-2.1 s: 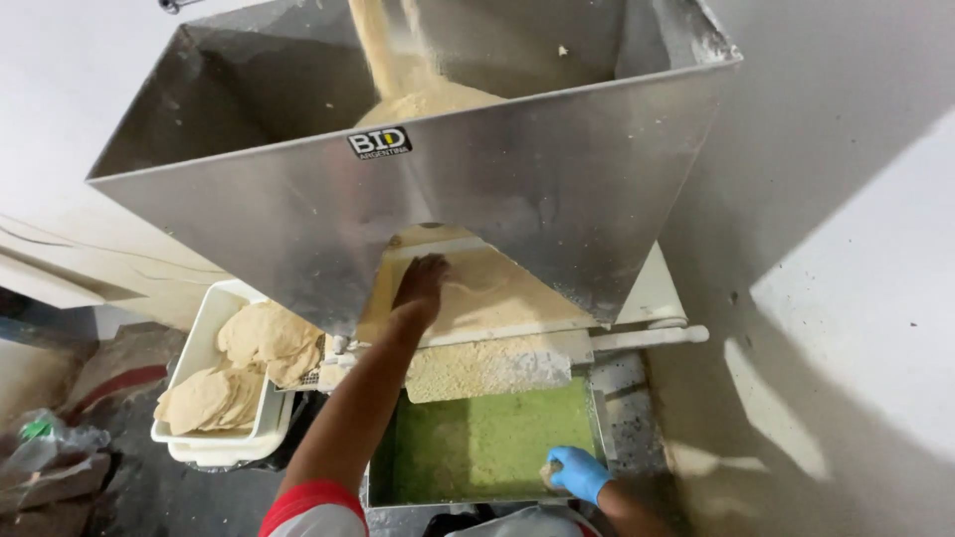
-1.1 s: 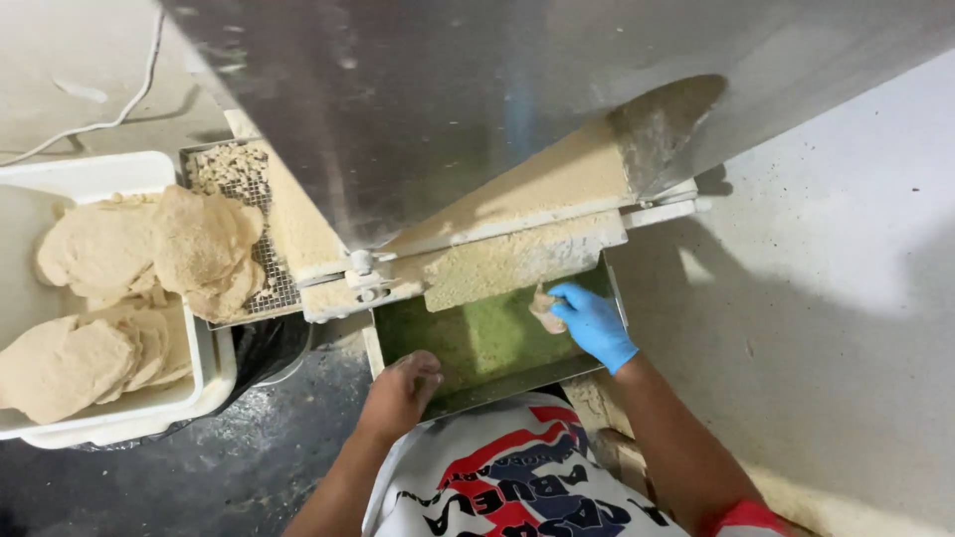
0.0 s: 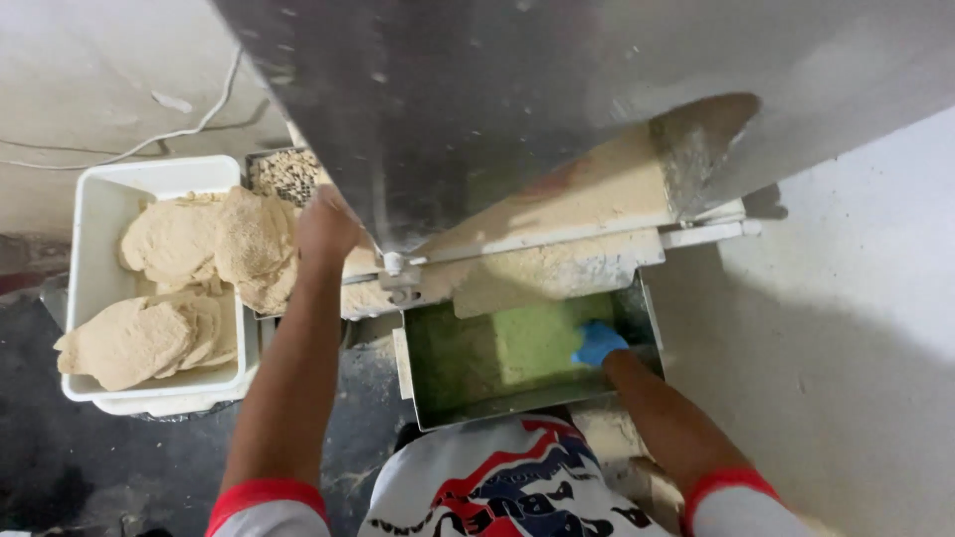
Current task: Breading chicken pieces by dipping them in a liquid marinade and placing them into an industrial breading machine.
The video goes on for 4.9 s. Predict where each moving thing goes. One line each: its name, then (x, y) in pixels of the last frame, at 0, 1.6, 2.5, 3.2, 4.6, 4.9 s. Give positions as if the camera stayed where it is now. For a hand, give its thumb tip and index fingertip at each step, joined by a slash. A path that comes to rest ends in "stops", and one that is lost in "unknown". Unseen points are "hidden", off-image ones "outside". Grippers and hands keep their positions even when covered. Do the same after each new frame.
breaded oval chicken cutlet: hidden (307, 175) (239, 227) stops
small chicken cutlet: (549, 182) hidden hidden hidden (398, 343) (501, 266)
thin chicken cutlet: hidden (552, 338) hidden (534, 323) (550, 341) (566, 357)
left hand: (357, 217)/(339, 200) (281, 160)/(269, 146) (335, 223)/(329, 206) (330, 191)/(321, 190) (353, 321)/(354, 304) (491, 249)/(500, 227)
right hand: (569, 358)/(577, 335) (566, 326)/(570, 309) (573, 313)/(574, 313) (530, 330)/(533, 324) (559, 337)/(561, 334) (571, 352)/(566, 362)

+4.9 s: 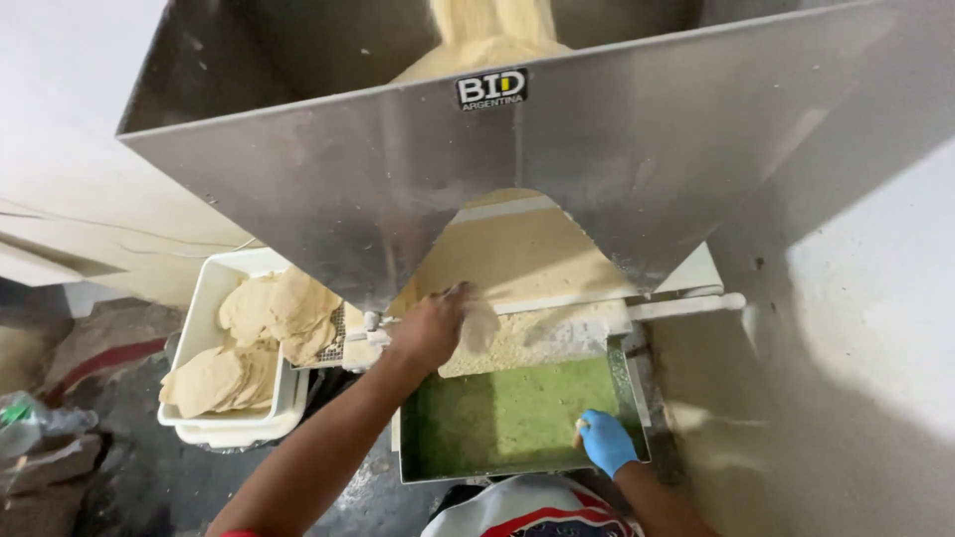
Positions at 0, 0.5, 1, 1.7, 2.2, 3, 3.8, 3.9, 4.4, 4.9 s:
small chicken cutlet: (476, 325) (495, 266) hidden hidden hidden hidden (360, 266) (355, 263) (294, 244) (299, 293)
thin chicken cutlet: (579, 433) (583, 425) (577, 400) (539, 361) hidden hidden hidden hidden hidden hidden
broad chicken cutlet: hidden hidden hidden hidden hidden hidden (592, 428) (588, 430) (583, 448) (571, 441)
left hand: (457, 308)/(469, 291) (464, 284)/(474, 262) (456, 378)/(458, 361) (413, 387)/(417, 374) (376, 388)/(380, 379) (365, 284)/(361, 274) (342, 259)/(337, 247) (339, 252)/(334, 241) (275, 238)/(277, 233) (326, 297)/(329, 277)
right hand: (584, 427)/(579, 438) (597, 419)/(595, 420) (583, 412)/(585, 403) (555, 342)/(565, 336) (487, 317)/(495, 294) (554, 409)/(555, 396) (591, 442)/(596, 433) (589, 442)/(593, 430) (588, 461)/(592, 450) (556, 455)/(579, 432)

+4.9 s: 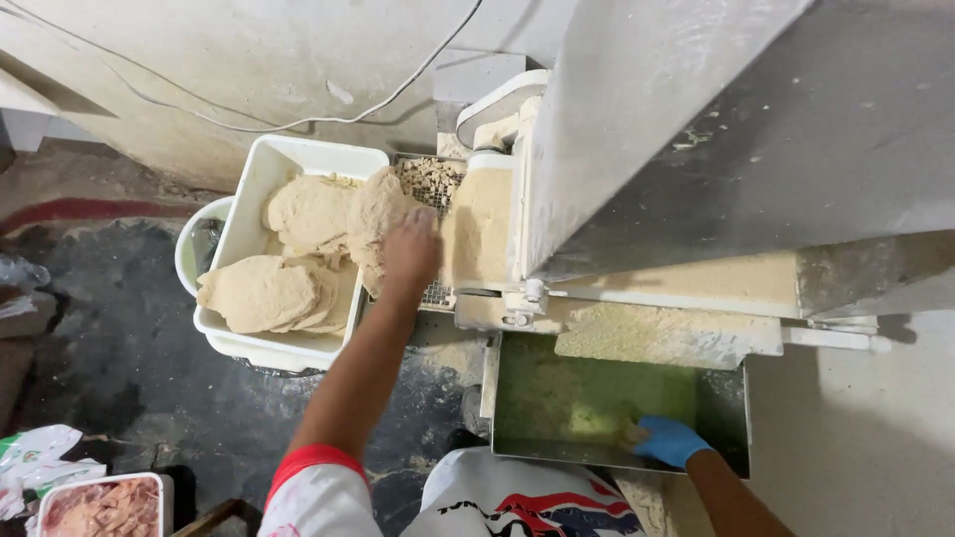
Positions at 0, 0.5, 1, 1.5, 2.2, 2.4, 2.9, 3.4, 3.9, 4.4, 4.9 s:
thin chicken cutlet: hidden hidden hidden (486, 196) (638, 395) (708, 322) (673, 241) hidden hidden hidden hidden
broad chicken cutlet: (633, 434) (633, 430) (642, 433) (648, 431) (638, 432) (634, 438) (661, 443) (679, 420) (702, 386) (634, 396) hidden
left hand: (426, 235)/(428, 210) (482, 223)/(470, 227) (460, 207)/(467, 193) (447, 170)/(449, 168) (566, 354)/(566, 340) (637, 302)/(645, 281) (592, 259)/(617, 238) (548, 363)/(560, 345) (540, 381)/(552, 364) (517, 359)/(530, 343) (488, 233)/(474, 215)
right hand: (622, 447)/(637, 424) (640, 446)/(638, 429) (652, 447)/(652, 438) (659, 441)/(658, 433) (645, 442)/(634, 430) (645, 451)/(628, 429) (654, 442)/(675, 447) (674, 433)/(680, 418) (721, 397)/(719, 376) (652, 383)/(650, 366) (760, 250)/(762, 250)

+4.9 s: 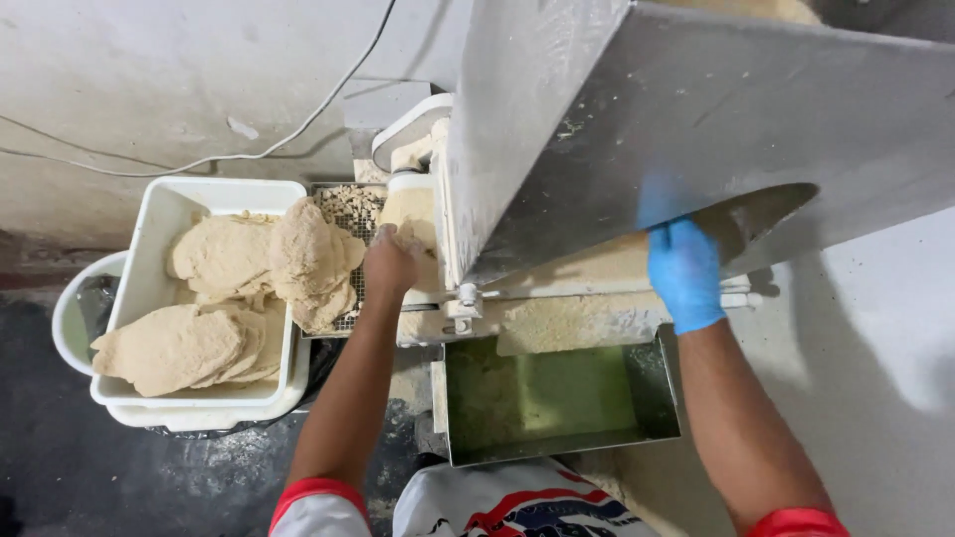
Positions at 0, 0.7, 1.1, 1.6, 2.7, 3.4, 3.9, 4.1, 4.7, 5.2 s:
thin chicken cutlet: hidden hidden hidden (409, 203) (316, 230) (303, 242) stops
broad chicken cutlet: hidden hidden hidden hidden hidden hidden hidden hidden (370, 210) (380, 308)
left hand: (413, 250)/(396, 235) (402, 236)/(379, 241) (400, 233)/(377, 222) (395, 199)/(396, 186) (298, 269)/(315, 236) (388, 229)/(374, 225) (356, 204)/(363, 198) (341, 207)/(352, 202) (359, 188)/(349, 172) (361, 291)/(360, 274)
right hand: (648, 231)/(650, 231) (515, 407)/(519, 369) (531, 382)/(525, 373) (557, 382)/(549, 375) (546, 387)/(549, 380) (563, 377)/(568, 368) (596, 355)/(591, 350) (561, 370)/(556, 361) (553, 366)/(545, 359) (546, 368)/(540, 367)

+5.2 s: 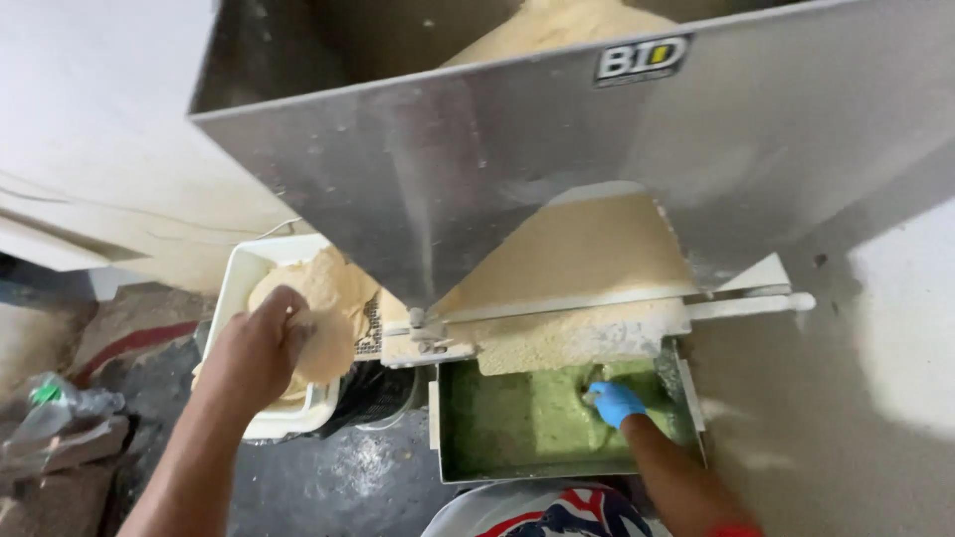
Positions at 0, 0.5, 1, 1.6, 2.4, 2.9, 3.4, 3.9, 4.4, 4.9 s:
broad chicken cutlet: (324, 340) (527, 313) (532, 245) hidden hidden hidden hidden hidden (381, 229) (317, 211)
chicken fillet: (589, 394) (592, 401) (608, 397) (601, 392) (578, 300) (536, 248) (536, 248) hidden hidden hidden
left hand: (302, 326)/(305, 312) (513, 290)/(516, 265) (487, 290)/(504, 269) (465, 391)/(468, 382) (386, 304)/(381, 303) (406, 275)/(395, 269) (381, 271)/(383, 264) (371, 250)/(364, 244) (367, 218)/(359, 209) (290, 212)/(294, 212)
right hand: (590, 391)/(586, 391) (595, 401)/(599, 405) (612, 395)/(611, 389) (617, 394)/(602, 383) (610, 297)/(608, 279) (543, 413)/(549, 397) (513, 395)/(512, 383) (507, 387)/(506, 388) (545, 391)/(534, 378) (598, 393)/(604, 389)

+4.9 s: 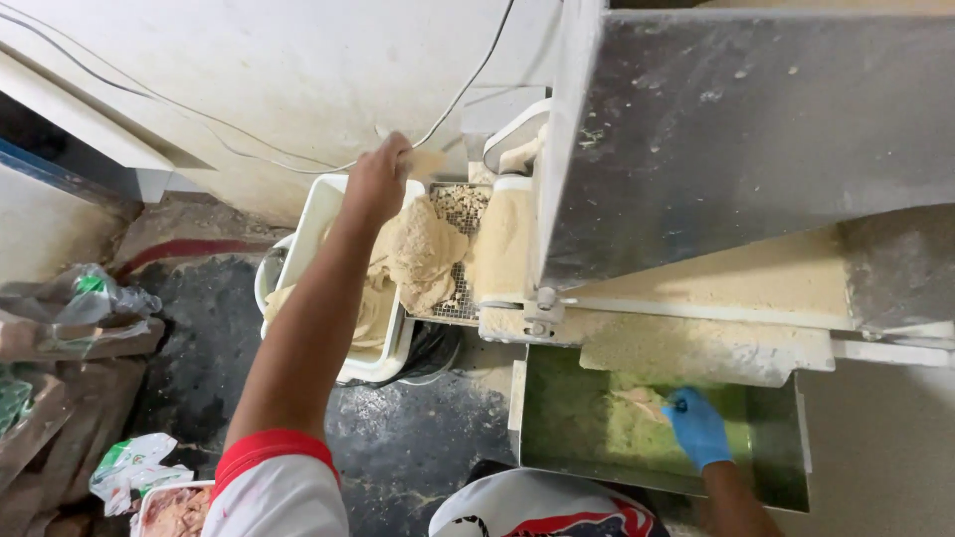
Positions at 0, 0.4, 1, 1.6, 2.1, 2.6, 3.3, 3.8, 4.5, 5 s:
broad chicken cutlet: (424, 161) (416, 225) stops
chicken fillet: hidden hidden hidden hidden (504, 193) (546, 294) (688, 243) (651, 255) hidden hidden
chicken fillet: (642, 401) (629, 398) (635, 387) (665, 381) (684, 398) (702, 416) (709, 415) (743, 407) (788, 277) (698, 274)
left hand: (401, 158)/(405, 158) (399, 273)/(410, 242) (465, 238)/(453, 238) (475, 219)/(469, 213) (462, 151)/(470, 147) (465, 263)/(460, 266) (622, 253)/(652, 227) (606, 292)/(616, 269) (545, 387)/(551, 370) (503, 364)/(510, 356)
right hand: (667, 408)/(672, 405) (653, 395)/(651, 388) (644, 395)/(643, 389) (680, 392)/(678, 385) (729, 411)/(723, 403) (742, 414)/(728, 406) (754, 427)/(743, 420) (789, 414)/(781, 400) (848, 276)/(845, 256) (596, 402)/(597, 387)

